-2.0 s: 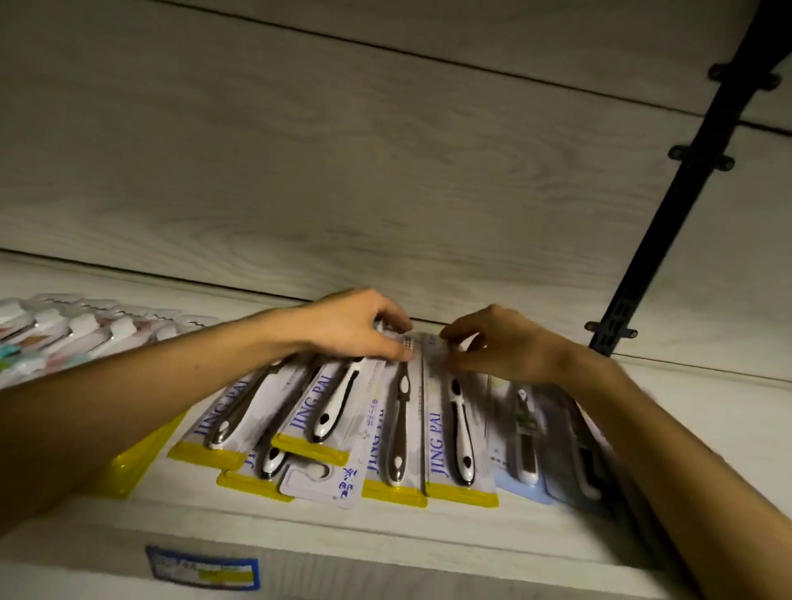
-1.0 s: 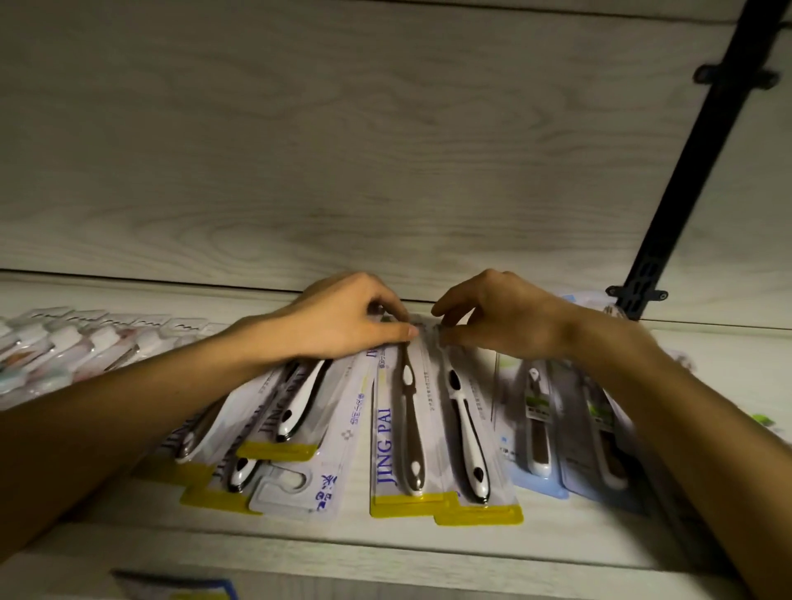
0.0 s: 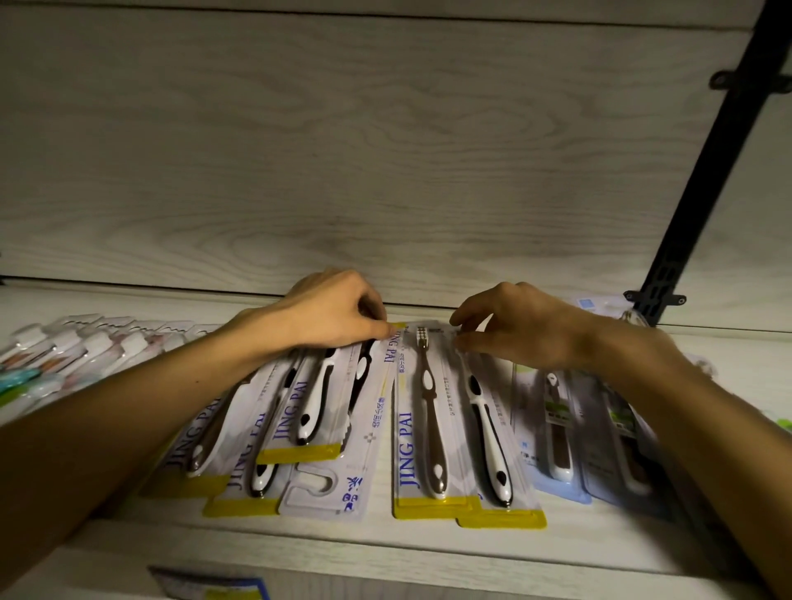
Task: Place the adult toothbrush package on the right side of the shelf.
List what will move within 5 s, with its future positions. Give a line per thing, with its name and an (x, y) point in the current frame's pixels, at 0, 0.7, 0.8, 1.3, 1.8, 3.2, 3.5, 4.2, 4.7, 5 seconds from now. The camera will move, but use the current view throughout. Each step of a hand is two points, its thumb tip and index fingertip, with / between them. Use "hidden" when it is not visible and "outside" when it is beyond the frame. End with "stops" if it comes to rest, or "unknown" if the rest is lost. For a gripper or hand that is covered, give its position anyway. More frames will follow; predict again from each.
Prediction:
brown JING PAI toothbrush pack: (432, 418) (441, 423) (438, 417) (402, 279) (266, 369) (234, 397) (231, 407) (286, 423) stops
black JING PAI toothbrush pack: (354, 411) (354, 411) (354, 411) (354, 411) (354, 411) (354, 414) (433, 325) (358, 349) (359, 367) (377, 442)
white and black JING PAI toothbrush pack: (317, 386) (326, 387) (326, 387) (326, 387) (326, 387) (305, 390) (309, 399) (334, 417) stops
left hand: (398, 328)/(386, 321) (439, 342)/(436, 327) (437, 330)/(437, 313) (385, 208)/(386, 181) (307, 298)/(310, 288) (338, 327)/(355, 306) (349, 341)/(362, 312) (398, 259)/(410, 247) (407, 343)/(428, 302) (442, 356)/(451, 312)
right hand: (454, 336)/(444, 319) (453, 334)/(445, 326) (455, 326)/(447, 324) (475, 306)/(454, 311) (391, 326)/(399, 317) (330, 444)/(364, 412) (502, 303)/(494, 308) (460, 325)/(443, 319) (446, 320)/(451, 326) (447, 325)/(428, 311)

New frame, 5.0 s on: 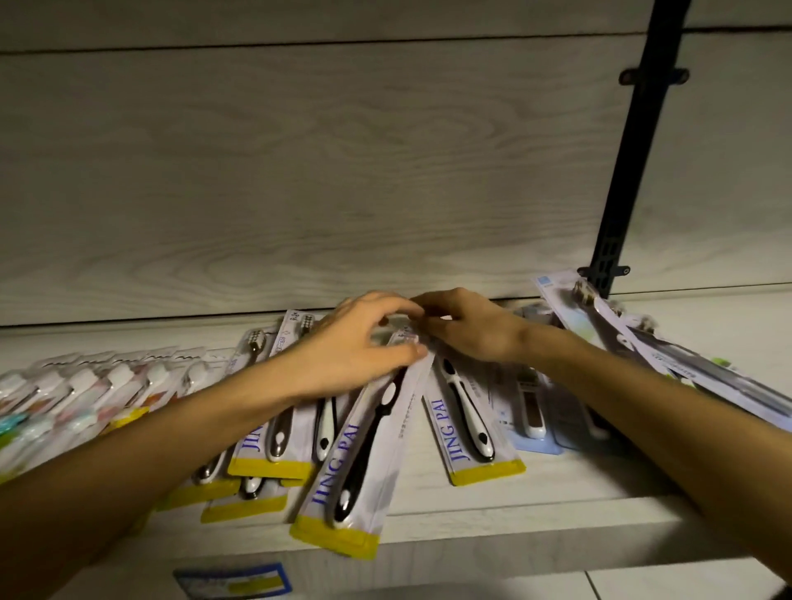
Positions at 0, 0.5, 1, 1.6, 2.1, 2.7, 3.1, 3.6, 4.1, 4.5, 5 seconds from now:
white and black JING PAI toothbrush pack: (467, 408) (464, 394) (466, 400) (452, 422) stops
brown JING PAI toothbrush pack: (281, 414) (281, 414) (281, 414) (281, 414) (281, 414) (281, 414) (281, 414) (281, 414) (281, 414) (281, 414) (295, 399)
black JING PAI toothbrush pack: (371, 433) (378, 413) (403, 414) (403, 418) (414, 416) (419, 418) stops
white and black JING PAI toothbrush pack: (327, 421) (327, 421) (327, 421) (327, 421) (339, 397) (374, 424) (379, 420) stops
white and black JING PAI toothbrush pack: (250, 490) (250, 490) (250, 490) (250, 490) (250, 490) (250, 490) (262, 429) (265, 382) (370, 415) (368, 416) (374, 412)
left hand: (421, 346)/(424, 306) (409, 336)/(399, 338) (411, 338)/(395, 342) (377, 302)/(369, 280) (350, 335)/(352, 319) (379, 335)/(378, 312) (303, 351)/(302, 335) (298, 308)/(306, 296) (383, 326)/(372, 312) (355, 304)/(368, 281) (339, 325)/(336, 322)
right hand: (423, 318)/(404, 308) (441, 325)/(424, 313) (437, 333)/(428, 319) (414, 321)/(411, 320) (405, 338)/(400, 331) (411, 331)/(401, 319) (403, 340)/(395, 322) (405, 341)/(395, 323) (420, 320)/(403, 292) (395, 331)/(388, 308) (391, 345)/(387, 324)

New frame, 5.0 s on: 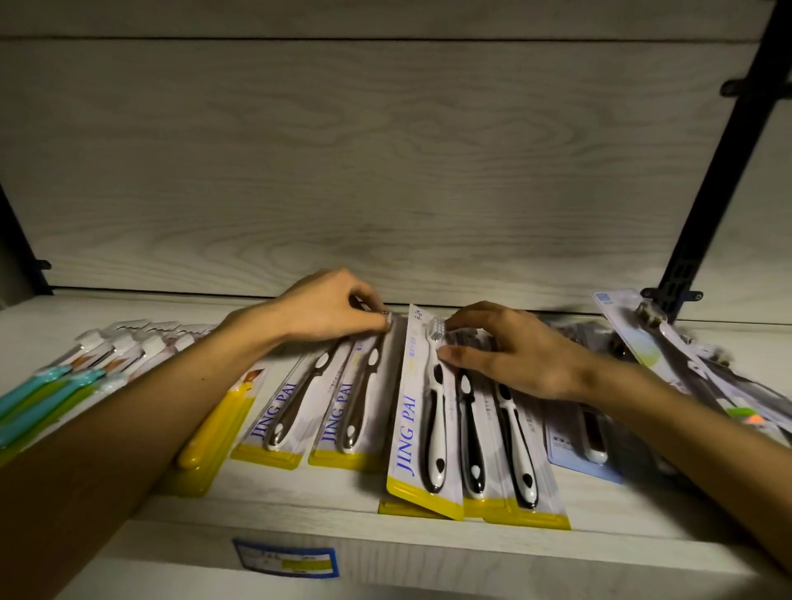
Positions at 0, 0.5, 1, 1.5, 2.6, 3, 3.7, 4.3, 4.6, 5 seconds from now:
white and black JING PAI toothbrush pack: (515, 435) (515, 435) (515, 435) (515, 435) (515, 435) (515, 435) (515, 435) (515, 435) (525, 467) (507, 477)
brown JING PAI toothbrush pack: (361, 390) (347, 383) (353, 389) (343, 385) (346, 402) (346, 402) (357, 393) (365, 403) (361, 412) (356, 361)
black JING PAI toothbrush pack: (471, 424) (471, 424) (471, 424) (482, 416) (482, 420) (482, 423) (495, 439) (495, 439) (498, 441) (484, 441)
white and black JING PAI toothbrush pack: (424, 420) (424, 420) (424, 420) (424, 420) (395, 419) (399, 415) (405, 421) (413, 415) (411, 415) (404, 410)
white and black JING PAI toothbrush pack: (433, 412) (429, 414) (432, 421) (430, 416) (429, 420) (410, 436) (352, 455) (347, 427) (357, 455) (303, 531)
brown JING PAI toothbrush pack: (295, 396) (295, 396) (295, 396) (295, 396) (295, 396) (295, 396) (276, 384) (278, 406) (275, 422) (266, 375)
left hand: (391, 321)/(387, 317) (378, 304)/(380, 301) (394, 309)/(391, 307) (387, 322)/(384, 305) (423, 347)/(416, 334) (419, 345)/(414, 336) (330, 333)/(337, 311) (363, 339)/(367, 309) (388, 365)/(384, 318) (403, 407)/(399, 357)
right hand: (445, 347)/(439, 325) (421, 356)/(426, 331) (427, 349)/(424, 326) (447, 335)/(446, 327) (465, 337)/(462, 331) (461, 347)/(459, 338) (362, 343)/(395, 349) (393, 338)/(406, 327) (410, 350)/(411, 335) (413, 378)/(429, 343)

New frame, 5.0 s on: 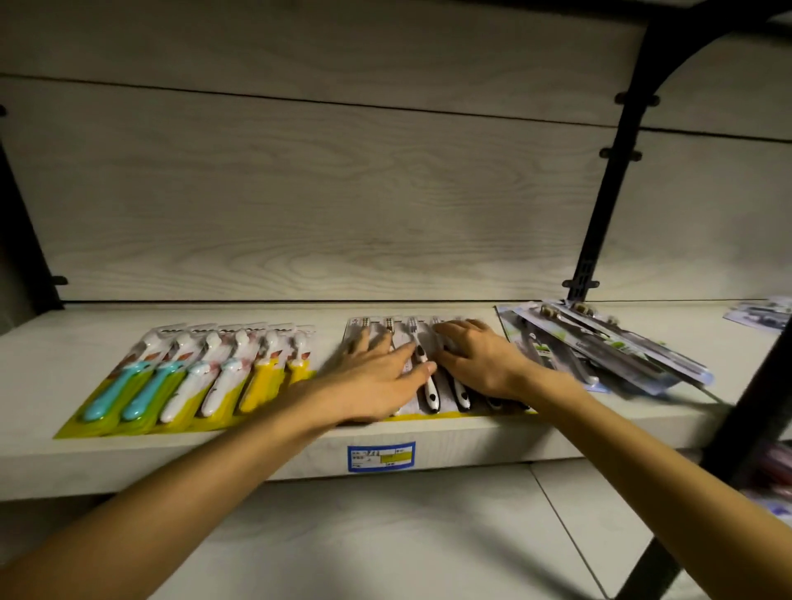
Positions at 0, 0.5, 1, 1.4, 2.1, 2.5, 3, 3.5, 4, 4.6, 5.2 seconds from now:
white and black JING PAI toothbrush pack: (510, 386) (491, 362) (525, 360) (610, 357) (552, 354) (483, 354) (435, 352) (416, 344) stops
brown JING PAI toothbrush pack: (391, 336) (392, 340) (415, 338) (489, 336) (425, 336) (362, 335) (325, 335) (319, 351) (286, 346) (286, 346) hidden
black JING PAI toothbrush pack: (483, 381) (464, 341) (493, 346) (573, 341) (522, 339) (456, 340) (409, 339) (418, 362) (401, 356) stops
white and black JING PAI toothbrush pack: (426, 369) (424, 365) (449, 367) (522, 362) (455, 357) (389, 359) (349, 356) (353, 336) (326, 353) (326, 353) hidden
white and black JING PAI toothbrush pack: (457, 377) (445, 358) (469, 361) (538, 356) (476, 347) (416, 350) (378, 349) (385, 336) (369, 359) (369, 359) hidden
brown JING PAI toothbrush pack: (361, 338) (366, 346) (397, 344) (492, 341) (445, 347) (366, 348) (302, 350) (297, 371) (297, 371) hidden hidden
brown Niepoth toothbrush in blue pack: (535, 346) (535, 346) (535, 346) (535, 346) (535, 346) (535, 346) (535, 346) (535, 346) hidden hidden (687, 358)
left hand: (433, 361)/(413, 335) (461, 400)/(436, 349) (508, 420)/(461, 351) (611, 423)/(544, 348) (547, 411)/(490, 351) (460, 416)/(415, 354) (389, 412)/(361, 354) (469, 412)/(453, 353) (784, 485)/(786, 430) outside (744, 341)/(675, 324)
right hand: (431, 346)/(433, 324) (458, 368)/(451, 344) (482, 370)/(477, 342) (568, 367)/(558, 353) (514, 372)/(500, 351) (436, 387)/(432, 362) (384, 378)/(385, 357) (509, 399)/(504, 354) outside outside (763, 331)/(730, 308)

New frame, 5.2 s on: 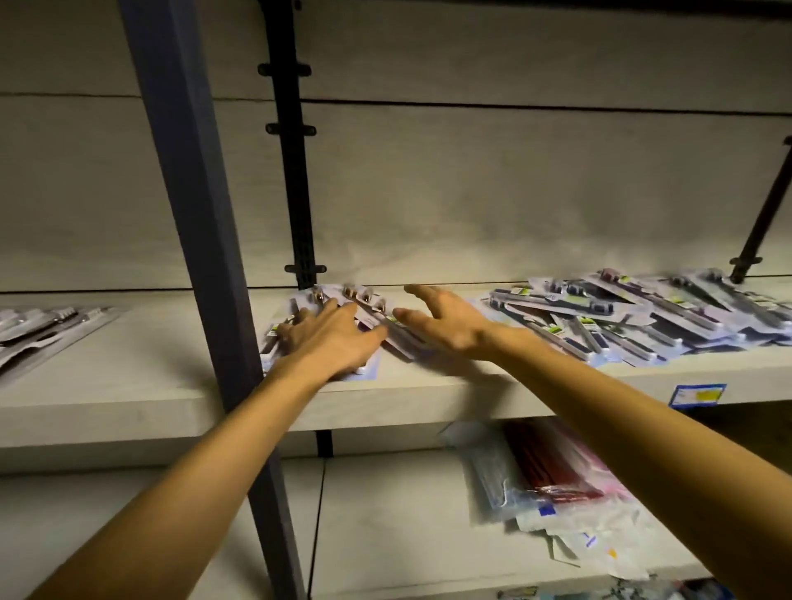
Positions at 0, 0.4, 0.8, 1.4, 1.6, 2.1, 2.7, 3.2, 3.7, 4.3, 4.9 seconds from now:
brown Niepoth toothbrush in blue pack: (278, 340) (280, 345) (364, 338) (405, 313) stops
brown Niepoth toothbrush in blue pack: hidden hidden (390, 357) (390, 357) (390, 357) (390, 357) (390, 357) (390, 357) (390, 357) (377, 342) (385, 356)
brown Niepoth toothbrush in blue pack: hidden hidden (399, 320) (417, 318) (417, 318) (417, 318) (417, 318) (433, 338) (430, 341) stops
brown Niepoth toothbrush in blue pack: hidden hidden (423, 325) (423, 325) (423, 325) (423, 325) (430, 336) (453, 341) stops
brown Niepoth toothbrush in blue pack: hidden (368, 345) (368, 345) (426, 352) (430, 350) (450, 341) (457, 340) (469, 347) stops
brown Niepoth toothbrush in blue pack: (390, 328) (388, 326) (474, 325) (469, 338) (472, 338) (478, 342) (486, 337) (499, 339) stops
left hand: (388, 322)/(357, 307) (365, 312)/(326, 301) (395, 286)/(367, 269) (434, 299)/(427, 291) (448, 306)/(434, 300) (453, 298)/(434, 296) (424, 300)/(421, 293) (437, 304)/(432, 298) (427, 295)/(421, 288) (381, 302)/(386, 292) (405, 309)/(407, 298)
right hand: (396, 311)/(406, 288) (395, 326)/(398, 322) (454, 312)/(490, 318) (456, 296)/(457, 295) (456, 294)/(454, 295) (460, 290)/(451, 292) (447, 297)/(433, 281) (454, 298)/(446, 293) (457, 299)/(447, 295) (450, 303)/(438, 281) (448, 304)/(438, 293)

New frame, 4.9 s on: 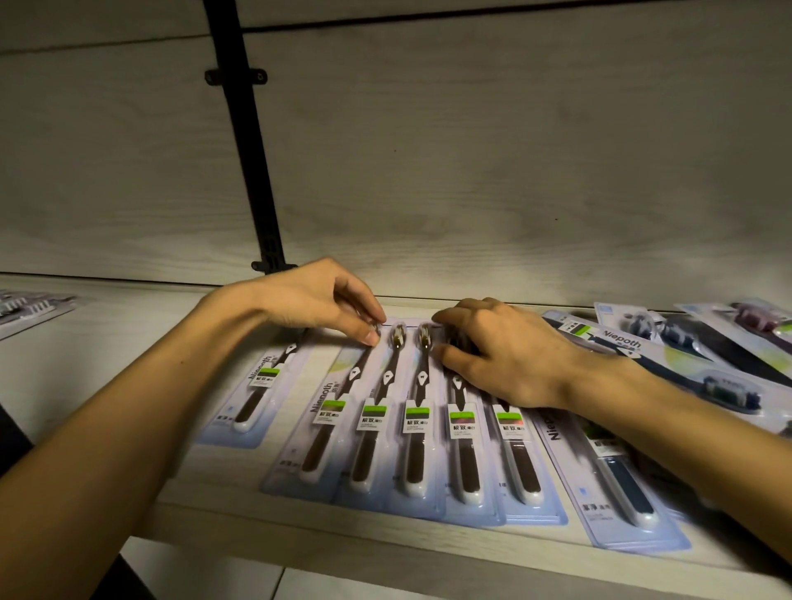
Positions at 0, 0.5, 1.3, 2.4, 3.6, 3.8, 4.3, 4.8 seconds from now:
brown Niepoth toothbrush in blue pack: (264, 377) (263, 376) (295, 393) (266, 397) (119, 400) (131, 395) (125, 389) (139, 380)
brown Niepoth toothbrush in blue pack: (329, 411) (334, 407) (334, 407) (341, 369) (190, 356) (191, 357) stops
brown Niepoth toothbrush in blue pack: (371, 417) (371, 417) (371, 417) (376, 407) (227, 365) (224, 365) (223, 376) (222, 373)
brown Niepoth toothbrush in blue pack: (417, 418) (417, 418) (418, 414) (407, 426) (258, 405) (259, 402) (259, 392) (258, 389)
brown Niepoth toothbrush in blue pack: (462, 423) (462, 423) (465, 416) (446, 412) (303, 412) (303, 412) (302, 395) (298, 391)
brown Niepoth toothbrush in blue pack: (511, 424) (511, 424) (513, 423) (480, 401) (313, 454) (316, 454) (315, 425) (305, 423)
left hand: (373, 342)/(385, 322) (337, 326)/(331, 312) (325, 336)/(345, 309) (407, 472)/(410, 370) (257, 462)/(286, 374) (281, 467)/(297, 359) (280, 428)/(271, 341) (277, 418)/(257, 347)
right hand: (434, 343)/(432, 319) (427, 346)/(431, 330) (426, 345)/(427, 311) (438, 452)/(457, 407) (342, 475)/(370, 413) (341, 473)/(379, 445) (329, 433)/(352, 384) (322, 431)/(346, 408)

